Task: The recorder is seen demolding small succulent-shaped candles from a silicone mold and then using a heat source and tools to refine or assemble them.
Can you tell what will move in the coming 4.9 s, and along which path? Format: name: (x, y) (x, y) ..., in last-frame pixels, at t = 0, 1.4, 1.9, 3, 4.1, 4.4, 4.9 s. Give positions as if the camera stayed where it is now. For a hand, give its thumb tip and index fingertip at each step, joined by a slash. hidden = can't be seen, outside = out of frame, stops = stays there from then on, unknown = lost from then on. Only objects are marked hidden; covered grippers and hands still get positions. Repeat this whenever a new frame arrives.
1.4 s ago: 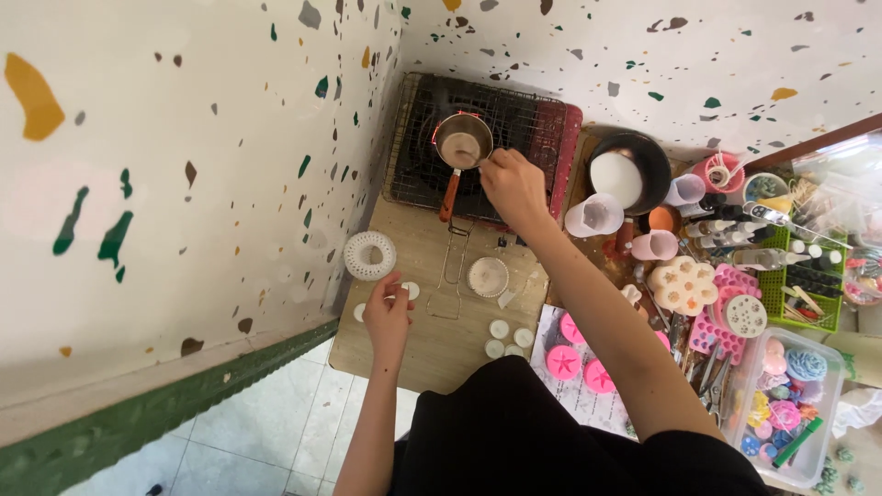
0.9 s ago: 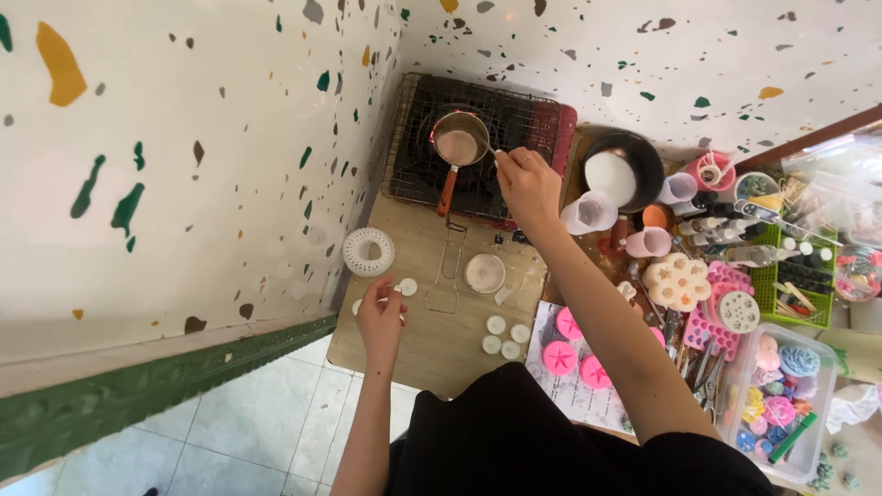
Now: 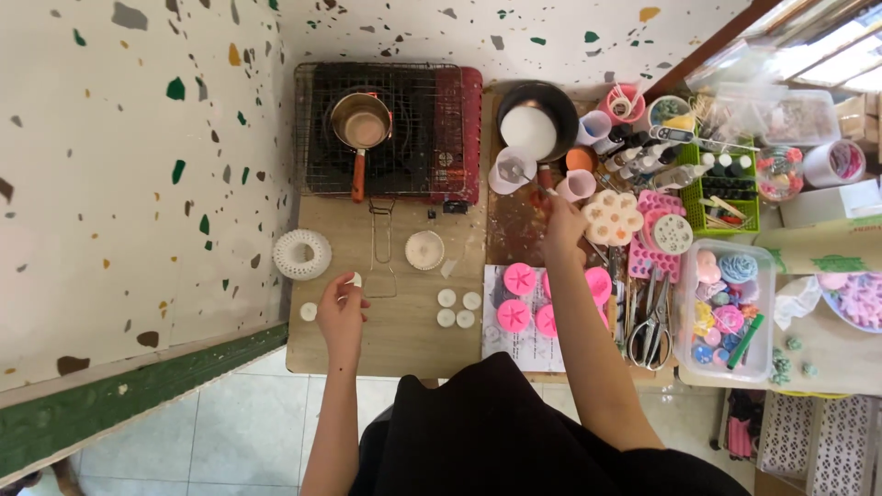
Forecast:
metal stirring spoon: (540, 186) (452, 255) stops
left hand: (355, 287)/(353, 273) (423, 265)/(437, 263) (422, 274)/(429, 277) (406, 305)/(420, 305) (455, 297)/(462, 273) (551, 337)/(556, 310) (504, 283)/(510, 294)
right hand: (553, 195)/(547, 199) (462, 260)/(472, 268) (493, 264)/(488, 263) (439, 218)/(463, 221) (505, 273)/(491, 275) (547, 346)/(550, 311) (593, 374)/(607, 371)

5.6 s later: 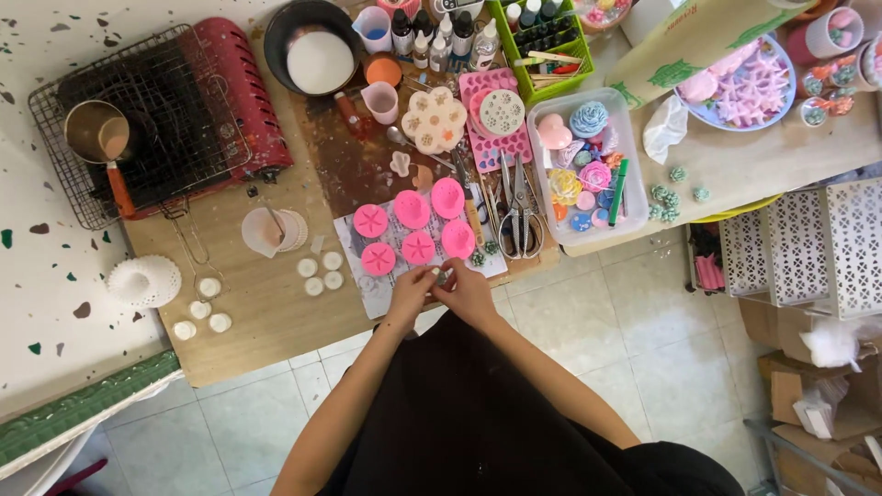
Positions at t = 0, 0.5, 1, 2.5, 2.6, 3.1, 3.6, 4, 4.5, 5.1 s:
small pale green succulent candle: (441, 277) (411, 260) (399, 257) (468, 245) (481, 256) (504, 280) (477, 269) (473, 271) (474, 273) (441, 237)
long wooden skewer: hidden hidden (480, 198) (592, 250) (633, 237) (671, 456) (622, 438) (624, 440) (596, 444) (687, 364)
left hand: (433, 272)/(441, 271) (401, 258)/(409, 251) (385, 256)/(394, 247) (452, 253)/(455, 232) (462, 263)/(464, 241) (481, 295)/(475, 267) (460, 289)/(451, 263) (455, 293)/(446, 266) (456, 297)/(445, 274) (418, 243)/(418, 229)
right hand: (432, 287)/(443, 271) (486, 223)/(490, 224) (483, 206)/(490, 210) (584, 249)/(591, 247) (603, 214)/(606, 205) (561, 349)/(587, 355) (506, 328)/(535, 336) (500, 323)/(521, 333) (490, 318)/(511, 319) (575, 287)/(587, 281)

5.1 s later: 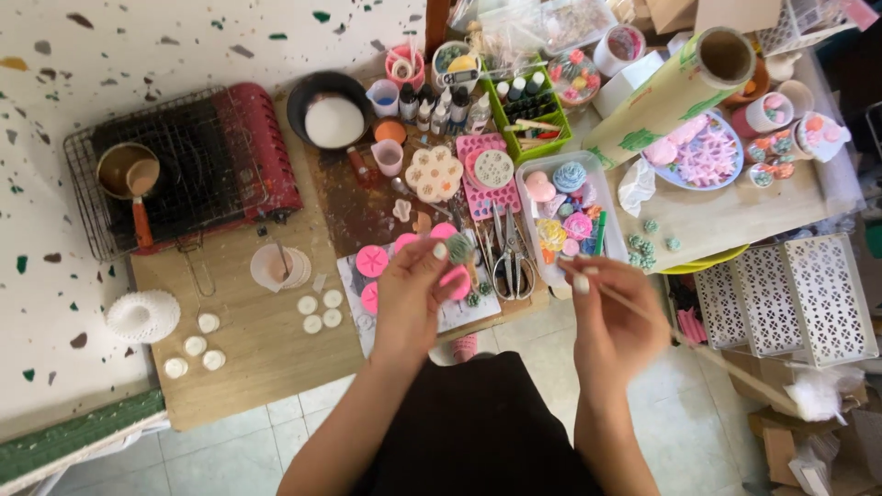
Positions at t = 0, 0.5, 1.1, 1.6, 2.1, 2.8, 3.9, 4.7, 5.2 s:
small pale green succulent candle: (458, 248) (422, 308) (418, 301) hidden hidden hidden hidden hidden hidden
dark green knobbly succulent candle: (473, 298) (473, 298) (473, 298) (474, 263) (499, 275) (489, 273) (487, 267) (515, 336) (449, 308)
long wooden skewer: (675, 335) (527, 286) (553, 298) (562, 272) (682, 361) (613, 371) (581, 373) (670, 373) (506, 269)
left hand: (438, 253)/(437, 242) (424, 307)/(420, 304) (472, 307)/(465, 280) (484, 277)/(471, 256) (510, 297)/(487, 252) (498, 289)/(478, 254) (494, 282)/(474, 249) (531, 351)/(502, 309) (456, 317)/(447, 301)
right hand: (579, 277)/(588, 272) (502, 301)/(501, 298) (539, 304)/(537, 299) (548, 275)/(546, 271) (576, 307)/(594, 300) (527, 304)/(544, 304) (507, 298)/(519, 287) (617, 328)/(633, 331) (507, 279)/(506, 271)

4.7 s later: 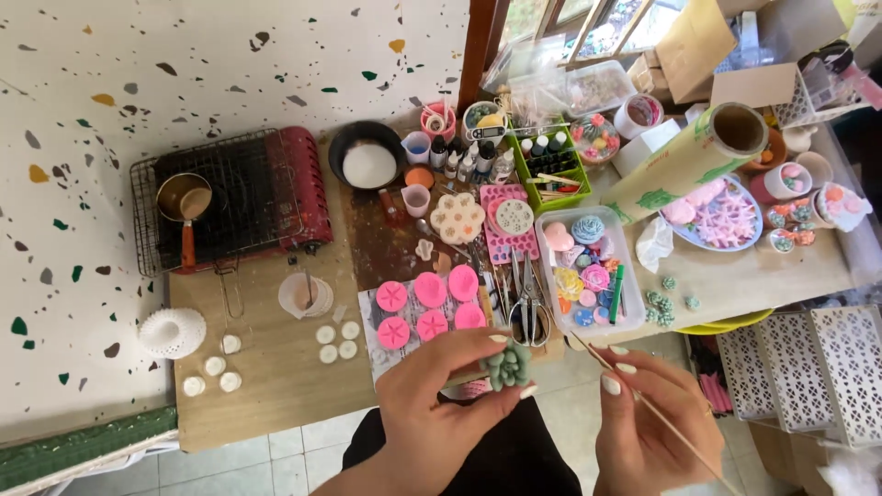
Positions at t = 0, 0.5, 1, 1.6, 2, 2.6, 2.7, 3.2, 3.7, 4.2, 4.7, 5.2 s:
dark green knobbly succulent candle: (507, 365) (456, 343) (455, 339) hidden hidden hidden hidden hidden hidden hidden hidden hidden
green rosette succulent candle: (495, 314) (495, 314) (496, 322) (492, 332) (485, 327) (487, 314) (486, 313) (481, 310) (479, 310) (475, 308) (459, 308) (456, 312)
long wooden skewer: (659, 416) (515, 309) (490, 317) (466, 314) (503, 329) (589, 364) (582, 355) (570, 345) (541, 329) (538, 324) (520, 288) hidden
left hand: (522, 382)/(495, 339) (462, 353)/(455, 335) (461, 352)/(452, 330) (473, 316)/(488, 320) (467, 316)/(489, 303) (472, 314)/(482, 298) (472, 314)/(481, 297) (471, 314)/(480, 299) (470, 314)/(479, 299) (466, 310)/(476, 298) (450, 313)/(460, 288) (448, 312)/(478, 295)
right hand: (609, 368)/(624, 372) (516, 319)/(515, 311) (495, 333)/(501, 315) (495, 345)/(489, 314) (540, 323)/(529, 303) (522, 331)/(523, 323) (517, 327)/(518, 320) (506, 322)/(508, 314) (498, 321)/(504, 315) (505, 319)/(506, 311) (509, 304)/(514, 304) (528, 275)/(530, 261)

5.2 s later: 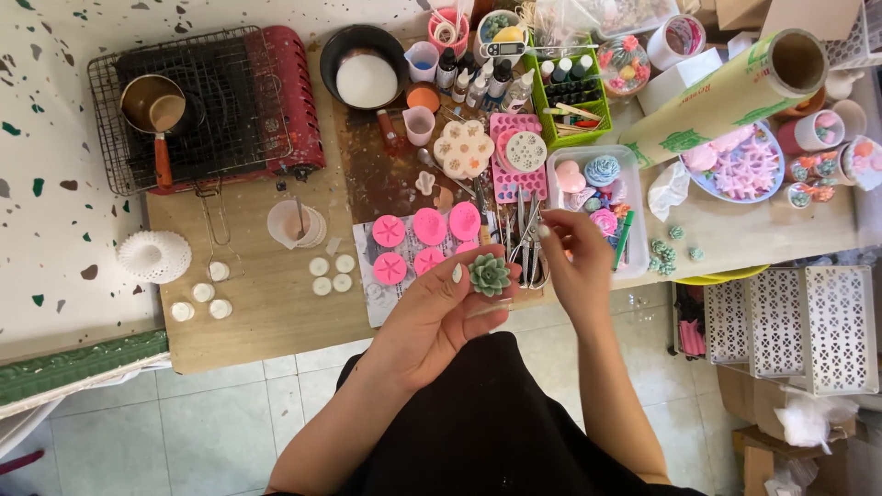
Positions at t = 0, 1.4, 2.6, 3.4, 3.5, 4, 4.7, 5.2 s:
green rosette succulent candle: (489, 274) (497, 330) (456, 264) (361, 273) (357, 272) (361, 275) (355, 268) (385, 281)
clear plastic pipette: hidden hidden hidden hidden hidden hidden (519, 236) (556, 241)
left hand: (461, 267)/(494, 250) (486, 347)/(503, 299) (429, 265)/(463, 261) (338, 274)/(365, 262) (333, 273)/(358, 263) (336, 275)/(362, 264) (327, 268)/(357, 257) (363, 282)/(388, 268)
right hand: (544, 230)/(547, 215) (508, 352)/(520, 339) (441, 317)/(442, 306) (505, 288)/(503, 280) (511, 286)/(510, 280) (505, 283)/(507, 288) (532, 269)/(539, 257) (564, 254)/(565, 240)

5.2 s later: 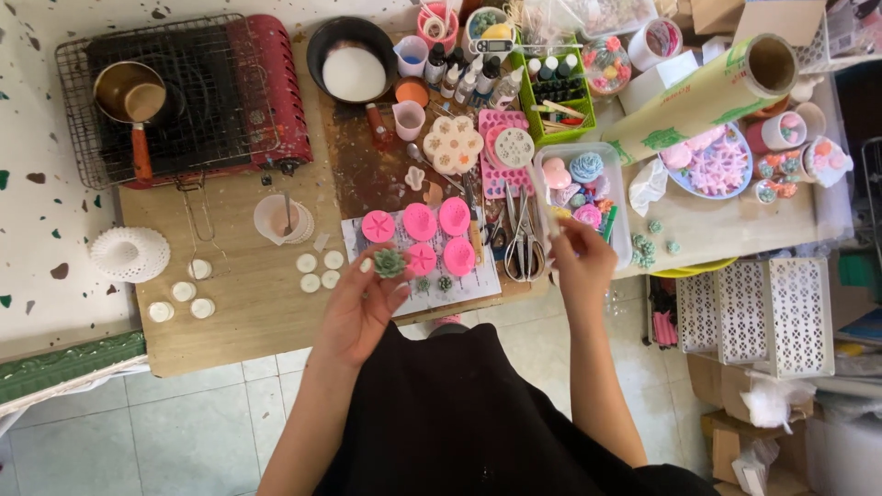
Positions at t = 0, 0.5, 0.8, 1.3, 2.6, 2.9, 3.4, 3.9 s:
green rosette succulent candle: (389, 262) (341, 262) (345, 261) (361, 257) (312, 290) (319, 284) (291, 300) (267, 316)
steel scissors: (522, 240) (522, 240) (524, 230) (507, 226) (499, 237) stops
clear plastic pipette: (550, 225) hidden hidden hidden (555, 193) (523, 243) (500, 231) (438, 242)
left hand: (367, 263)/(391, 249) (315, 264)/(341, 248) (319, 261)/(345, 247) (336, 255)/(360, 244) (283, 292)/(311, 276) (289, 289)/(319, 273) (261, 307)/(293, 286) (231, 330)/(264, 294)
right hand: (559, 237)/(558, 224) (502, 255)/(507, 256) (513, 266)/(528, 264) (500, 261)/(512, 259) (594, 173)/(587, 181) (540, 227)/(528, 235) (526, 221)/(518, 224) (488, 202)/(486, 200)

